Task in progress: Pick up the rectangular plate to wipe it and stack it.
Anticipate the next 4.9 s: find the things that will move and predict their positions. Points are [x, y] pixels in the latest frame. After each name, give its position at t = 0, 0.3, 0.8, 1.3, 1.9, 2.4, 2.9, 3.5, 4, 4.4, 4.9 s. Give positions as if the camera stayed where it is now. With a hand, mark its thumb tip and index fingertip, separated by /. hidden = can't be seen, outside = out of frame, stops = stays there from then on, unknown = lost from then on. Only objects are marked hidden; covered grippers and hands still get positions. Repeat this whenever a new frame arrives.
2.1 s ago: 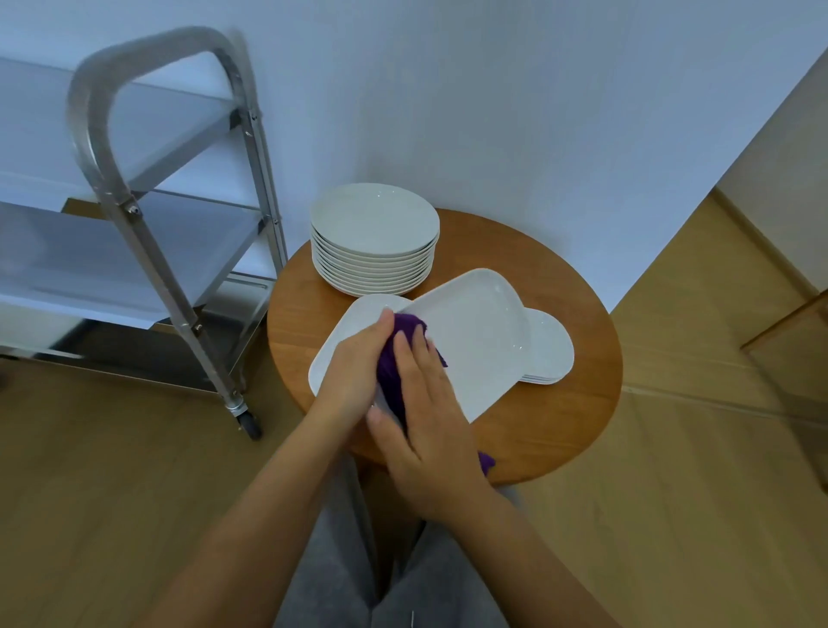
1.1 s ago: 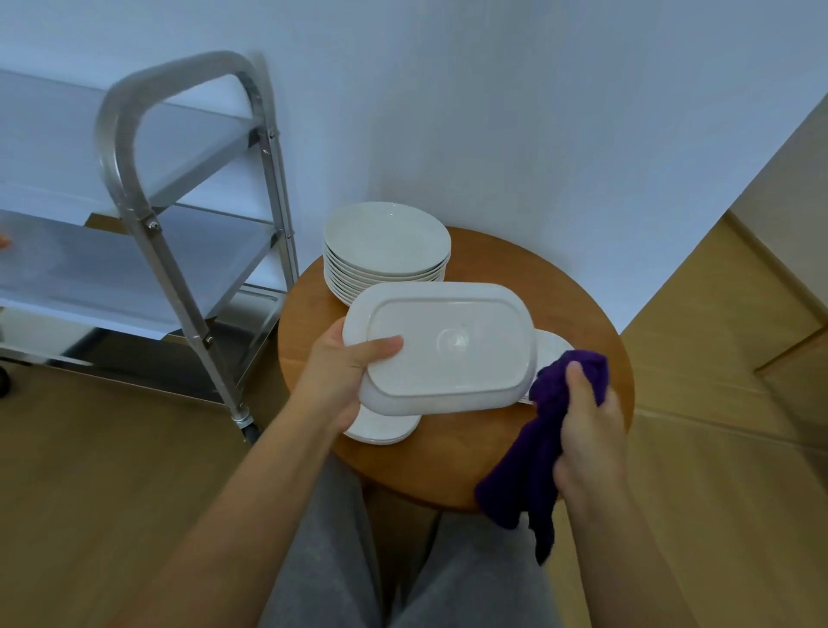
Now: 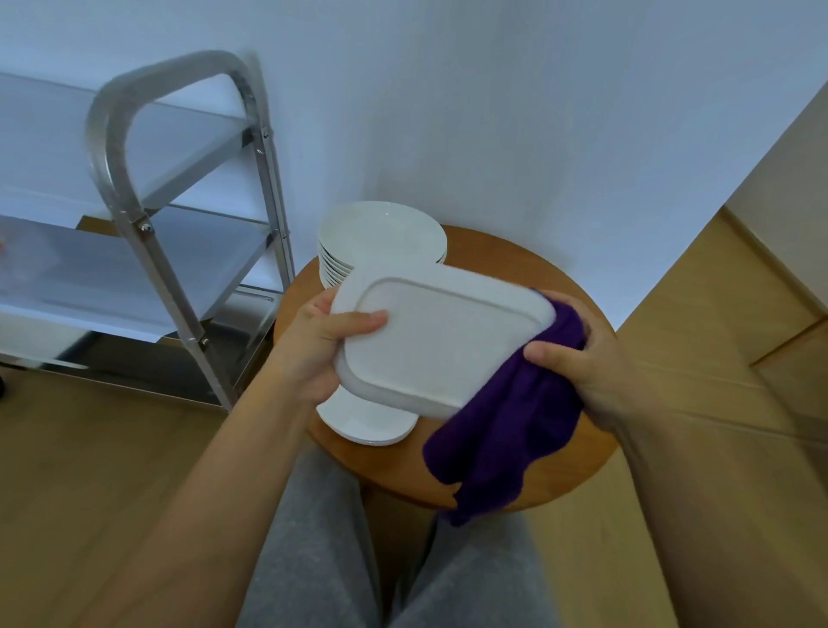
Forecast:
purple cloth: [507, 421] [502, 388] [515, 424] [466, 437] [451, 436] [444, 393] [511, 472] [512, 395] [472, 454] [513, 386] [409, 372]
white rectangular plate: [440, 339] [481, 319] [455, 365] [458, 335] [437, 341] [420, 337] [426, 381] [426, 385] [433, 388] [435, 382] [397, 363]
left hand: [404, 320]/[403, 282] [438, 317]/[412, 294] [442, 307]/[466, 317] [438, 305]/[442, 314] [426, 321]/[450, 354] [395, 288]/[414, 310] [352, 278]/[365, 285] [366, 331]/[389, 344] [364, 337]/[387, 347] [379, 336]/[396, 348] [320, 330]/[336, 341]
right hand: [510, 355]/[514, 296] [548, 317]/[564, 324] [491, 328]/[500, 326] [518, 383]/[553, 388] [450, 303]/[487, 248] [385, 427]/[433, 344] [497, 383]/[508, 345] [447, 370]/[492, 339] [517, 370]/[555, 358] [474, 367]/[513, 344] [401, 393]/[395, 368]

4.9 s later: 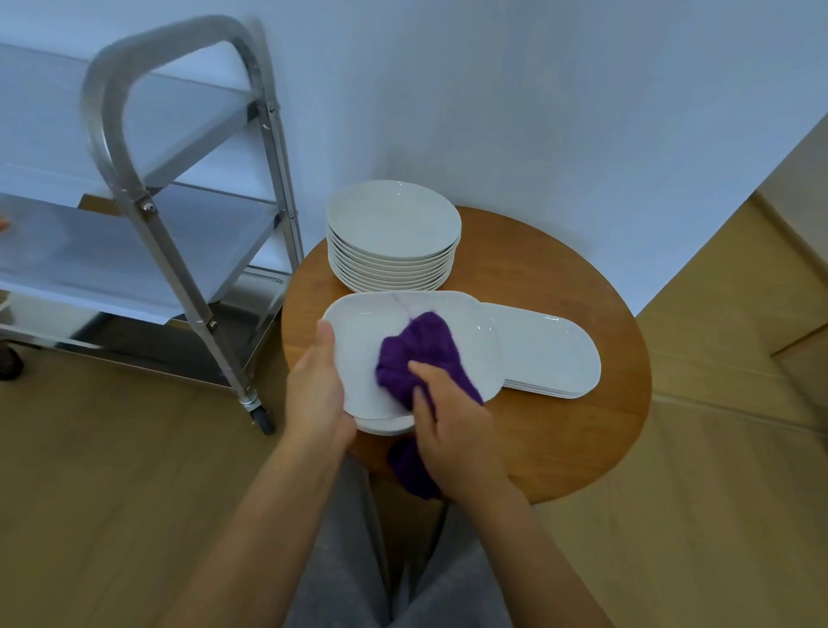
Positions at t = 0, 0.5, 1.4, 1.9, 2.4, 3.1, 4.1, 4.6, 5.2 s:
purple cloth: [420, 363] [489, 415] [496, 418] [534, 419] [546, 422] [552, 422] [587, 390] [500, 375] [523, 393]
white rectangular plate: [408, 352] [374, 362] [390, 356] [373, 362] stops
white rectangular plate: [541, 348] [541, 348] [541, 348] [541, 348] [541, 348] [637, 297] [613, 299] hidden [469, 415]
left hand: [328, 318]/[345, 329] [308, 366]/[311, 366] [426, 376]/[412, 403] [494, 353]/[461, 350] [481, 368]/[470, 370] [487, 346]/[486, 352] [453, 314]/[457, 317] [426, 323]/[446, 336] [398, 278]/[409, 296]
right hand: [413, 385]/[406, 358] [534, 353]/[539, 333] [549, 377]/[551, 360] [596, 386]/[598, 369] [611, 387]/[610, 372] [621, 394]/[619, 379] [547, 331]/[592, 296] [421, 358]/[434, 292] [521, 419]/[517, 367]

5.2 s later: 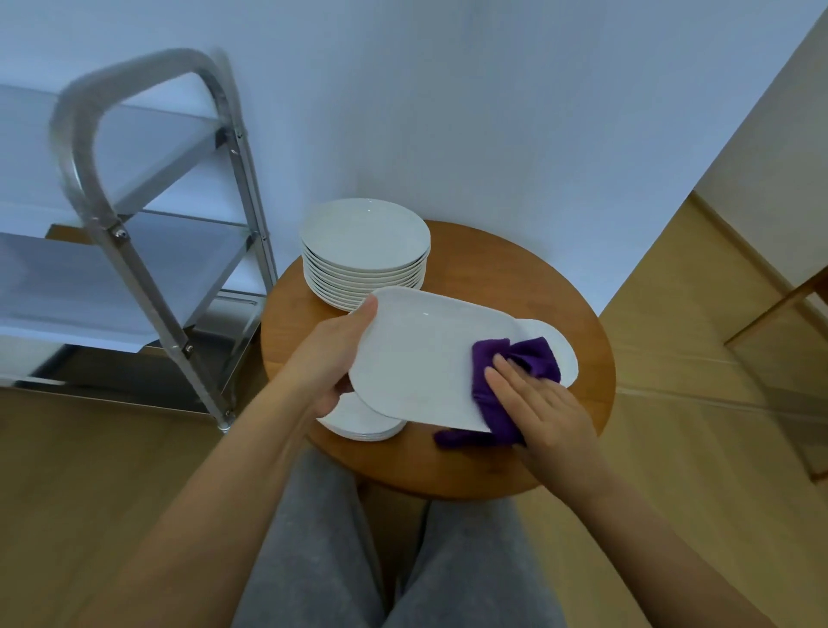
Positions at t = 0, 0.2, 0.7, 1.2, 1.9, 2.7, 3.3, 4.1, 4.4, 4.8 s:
purple cloth: [498, 386] [489, 377] [467, 411] [509, 436] [505, 349] [486, 452] [433, 470] [472, 462] [492, 436] [401, 431]
white rectangular plate: [440, 359] [434, 318] [433, 371] [431, 378] [427, 374] [438, 368] [425, 315] [411, 350] [438, 358] [393, 363]
left hand: [375, 287]/[386, 303] [373, 293]/[378, 292] [394, 336]/[414, 339] [380, 306]/[408, 329] [412, 295]/[440, 311] [415, 276]/[435, 289] [423, 312]/[445, 325] [351, 309]/[384, 295] [389, 333]/[351, 329] [388, 333]/[401, 360]
right hand: [498, 411]/[491, 362] [481, 403]/[490, 351] [467, 460]/[455, 395] [482, 405]/[481, 369] [481, 329]/[518, 267] [479, 326]/[518, 290] [431, 334]/[460, 278] [491, 351]/[515, 329] [507, 347]/[532, 330] [374, 452]/[398, 389]

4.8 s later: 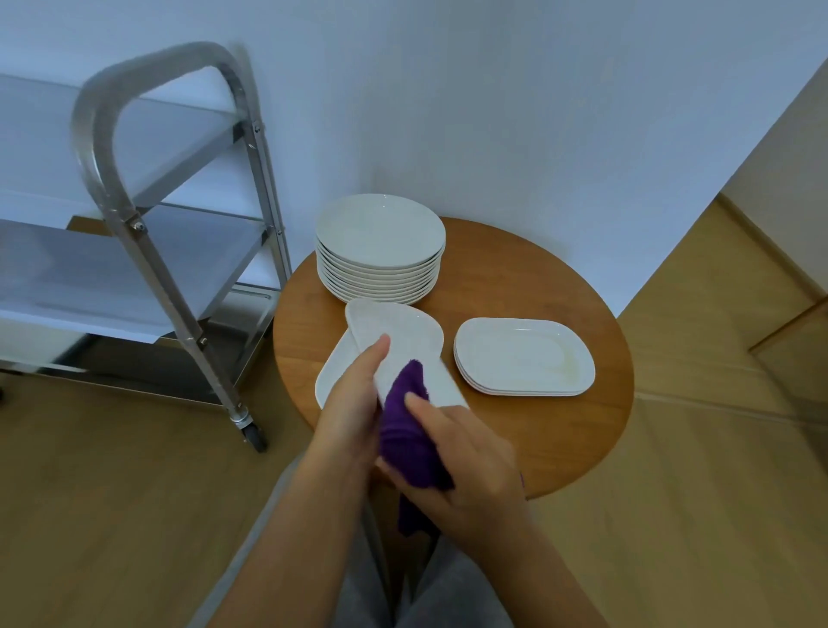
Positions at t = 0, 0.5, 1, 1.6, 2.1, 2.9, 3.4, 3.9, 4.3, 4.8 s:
purple cloth: [410, 434] [455, 437] [431, 408] [465, 444] [462, 444] [503, 446] [511, 441] [591, 409] [555, 427] [445, 335]
white rectangular plate: [404, 363] [424, 382] [388, 361] [382, 360] [382, 369] [358, 365] stops
white rectangular plate: [524, 355] [524, 355] [524, 355] [524, 355] [524, 355] [524, 355] [617, 277] [634, 269] [622, 267] [608, 310]
left hand: [399, 332]/[412, 359] [417, 329]/[439, 340] [352, 314]/[393, 321] [366, 327]/[360, 334] [365, 330]/[352, 337] [464, 362]/[456, 350] [479, 346]/[470, 337] [468, 316]/[476, 327] [446, 325]/[454, 327] [418, 333]/[425, 333]
right hand: [382, 454]/[408, 390] [436, 317]/[467, 278] [428, 419]/[428, 386] [477, 387]/[486, 373] [471, 387]/[480, 370] [532, 382]/[533, 377] [547, 380]/[549, 372] [640, 356]/[634, 350] [559, 356]/[592, 321] [421, 363]/[433, 308]

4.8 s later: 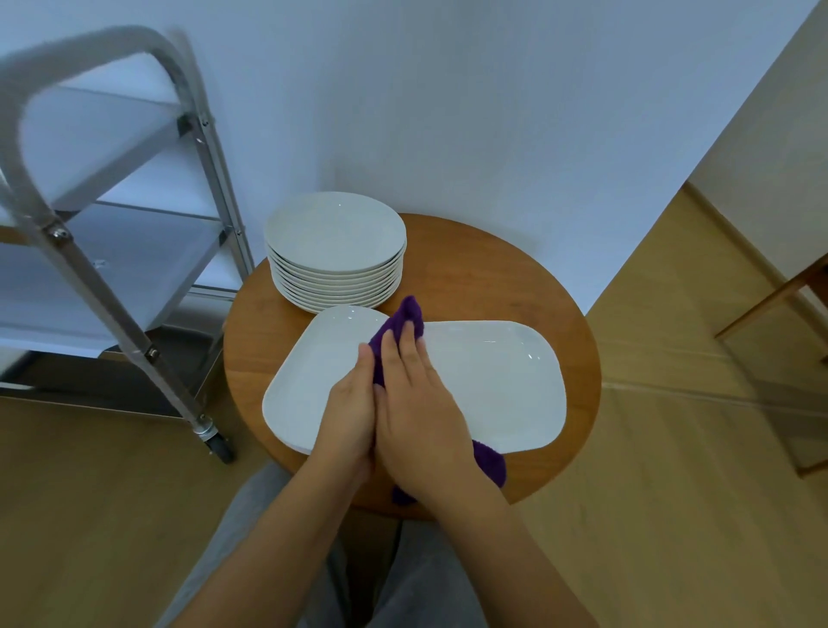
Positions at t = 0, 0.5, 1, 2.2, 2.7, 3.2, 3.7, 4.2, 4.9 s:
purple cloth: [399, 347] [436, 403] [415, 380] [453, 488] [460, 439] [426, 459] [438, 455] [514, 456] [542, 375]
white rectangular plate: [485, 386] [419, 365] [436, 391] [423, 444] [391, 386] [432, 332] [387, 349] [425, 360] [454, 372]
left hand: [368, 346]/[379, 343] [320, 309]/[345, 329] [337, 329]/[360, 349] [308, 370]/[343, 392] [251, 363]/[280, 388] [327, 384]/[354, 378] [315, 351]/[330, 362] [368, 400]/[359, 317] [399, 319]/[416, 343]
right hand: [373, 378]/[384, 318] [430, 413]/[437, 387] [406, 398]/[418, 338] [418, 401]/[422, 380] [468, 339]/[482, 348] [447, 365]/[454, 363] [448, 372]/[488, 359] [507, 368]/[499, 385] [545, 301]/[586, 283]

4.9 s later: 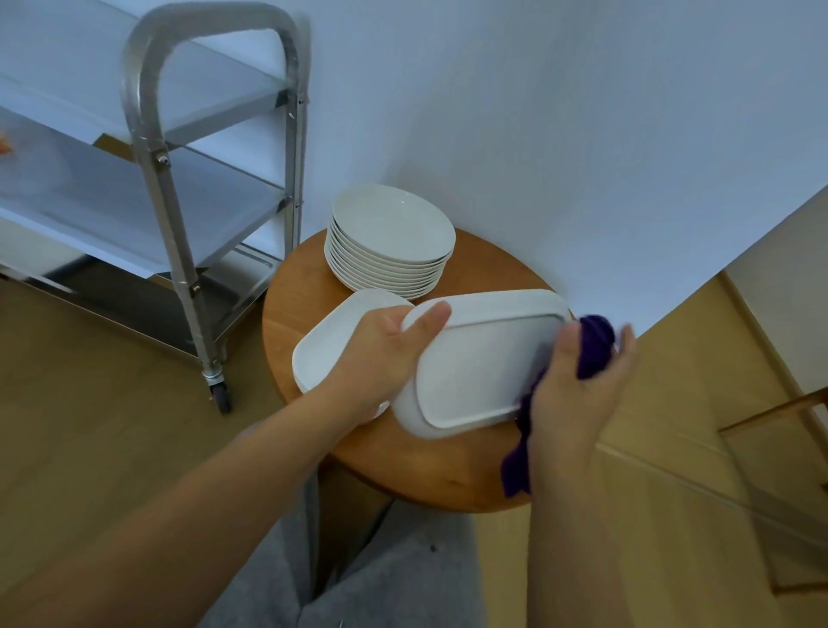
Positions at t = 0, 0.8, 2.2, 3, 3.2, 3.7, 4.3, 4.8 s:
purple cloth: [556, 388] [502, 393] [475, 413] [502, 409] [508, 416] [522, 428] [530, 433] [532, 435]
white rectangular plate: [481, 361] [438, 366] [364, 336] stops
left hand: [448, 300]/[455, 326] [374, 297]/[394, 312] [407, 391]/[395, 374] [499, 368]/[506, 367] [530, 361]/[542, 362] [478, 341]/[464, 327] [458, 321]/[459, 331] [471, 318]/[466, 315]
right hand: [578, 321]/[617, 319] [497, 332]/[517, 307] [524, 344]/[512, 353] [552, 365]/[532, 366] [512, 379]/[506, 365] [550, 407]/[561, 402] [561, 405]/[567, 404] [564, 407]/[567, 404]

